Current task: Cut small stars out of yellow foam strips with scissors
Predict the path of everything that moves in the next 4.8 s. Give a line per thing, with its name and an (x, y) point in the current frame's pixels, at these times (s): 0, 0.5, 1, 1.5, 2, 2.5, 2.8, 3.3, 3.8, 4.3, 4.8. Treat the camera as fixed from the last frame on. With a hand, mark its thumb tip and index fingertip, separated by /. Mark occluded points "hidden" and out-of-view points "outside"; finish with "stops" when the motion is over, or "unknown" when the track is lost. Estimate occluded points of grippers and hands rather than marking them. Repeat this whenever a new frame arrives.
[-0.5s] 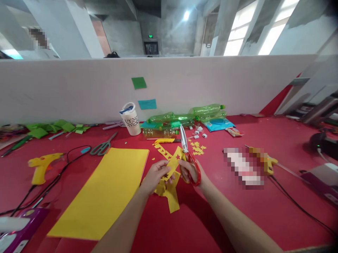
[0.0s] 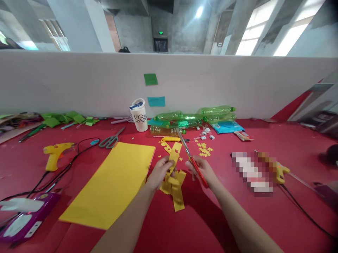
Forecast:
red-handled scissors: (192, 160) (190, 174) (187, 175) stops
yellow foam strip with star cutouts: (174, 157) (155, 148) (162, 150) (164, 150) (164, 150) (164, 150) (164, 150) (164, 152) (164, 154) stops
left hand: (175, 161)/(175, 163) (157, 153)/(159, 157) (163, 155)/(164, 157) stops
right hand: (186, 164)/(191, 167) (183, 179)/(194, 179) (184, 182)/(190, 186) (185, 180)/(188, 187) (184, 180)/(187, 186) (183, 180)/(188, 188) stops

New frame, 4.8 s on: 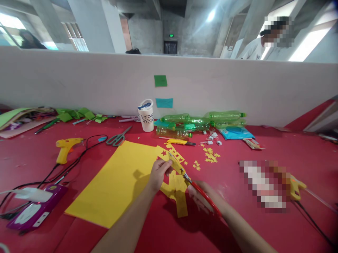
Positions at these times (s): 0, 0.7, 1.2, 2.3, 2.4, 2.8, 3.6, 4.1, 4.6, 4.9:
yellow foam strip with star cutouts: (171, 160) (167, 150) (168, 151) (171, 153) (172, 153) (172, 156) (171, 158) (170, 154) stops
left hand: (172, 161)/(171, 172) (166, 156)/(166, 160) (167, 156)/(167, 159) (168, 158)/(169, 160) (168, 158)/(169, 160) (168, 161)/(168, 163) (167, 162)/(167, 164) (168, 159)/(166, 161) (169, 157)/(171, 164) (170, 158)/(171, 164)
right hand: (188, 186)/(192, 197) (189, 184)/(194, 195) (189, 188)/(195, 195) (193, 186)/(197, 196) (193, 186)/(198, 196) (194, 187)/(200, 197) (193, 188)/(200, 197) (192, 187)/(196, 196) (189, 186)/(191, 196) (189, 186)/(192, 196)

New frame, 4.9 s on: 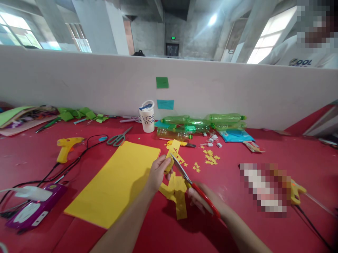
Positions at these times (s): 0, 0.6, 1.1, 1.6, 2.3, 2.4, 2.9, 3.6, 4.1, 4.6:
red-handled scissors: (193, 184) (193, 184) (193, 184) (194, 182) (197, 178) (197, 178) (193, 183) stops
left hand: (170, 159)/(172, 166) (171, 159)/(172, 166) (170, 159)/(172, 166) (166, 157)/(165, 159) (168, 160)/(169, 161) (177, 169)/(178, 172) (167, 157)/(171, 164) (167, 157)/(167, 160) stops
right hand: (189, 188)/(191, 198) (188, 187)/(192, 198) (188, 186)/(193, 197) (190, 184)/(195, 196) (195, 179)/(196, 194) (194, 180)/(196, 194) (188, 190)/(195, 195) (189, 192)/(194, 198) (189, 190)/(194, 198) (190, 188)/(195, 198)

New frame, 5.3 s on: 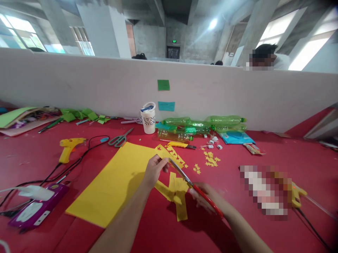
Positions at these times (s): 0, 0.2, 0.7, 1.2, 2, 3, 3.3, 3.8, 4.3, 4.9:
yellow foam strip with star cutouts: (166, 155) (168, 157) (170, 159) (170, 159) (169, 156) (167, 154) (168, 151) (170, 152) stops

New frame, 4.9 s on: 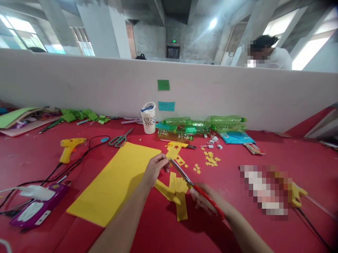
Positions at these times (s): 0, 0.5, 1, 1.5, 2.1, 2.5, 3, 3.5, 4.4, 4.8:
right hand: (191, 188)/(196, 200) (191, 191)/(195, 201) (191, 192)/(195, 201) (189, 191)/(194, 200) (189, 189)/(194, 200) (189, 190)/(196, 200) (189, 188)/(196, 199) (190, 192)/(196, 200) (190, 195)/(196, 198) (189, 190)/(196, 199)

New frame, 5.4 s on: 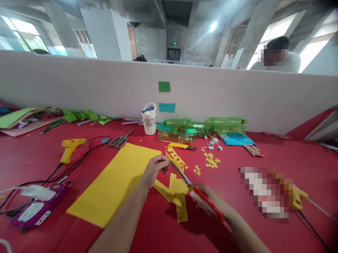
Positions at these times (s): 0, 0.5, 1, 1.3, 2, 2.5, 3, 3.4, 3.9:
red-handled scissors: (193, 188) (194, 189) (194, 189) (194, 189) (194, 189) (193, 189) (193, 189) (193, 189) (202, 178)
yellow foam strip with star cutouts: (175, 163) (176, 165) (176, 166) (176, 166) (177, 161) (177, 160) (178, 158) (177, 156) (179, 180)
left hand: (168, 162)/(168, 164) (168, 163)/(168, 165) (168, 165)/(167, 167) (168, 164)/(167, 167) (168, 162)/(169, 166) (169, 161)/(169, 168) (170, 160)/(169, 168) (169, 161)/(171, 167) (175, 164)/(176, 169)
right hand: (191, 193)/(196, 201) (192, 192)/(196, 203) (192, 193)/(197, 203) (191, 193)/(197, 203) (190, 193)/(195, 201) (189, 193)/(194, 202) (186, 193)/(194, 201) (187, 194)/(194, 201) (193, 182)/(199, 188)

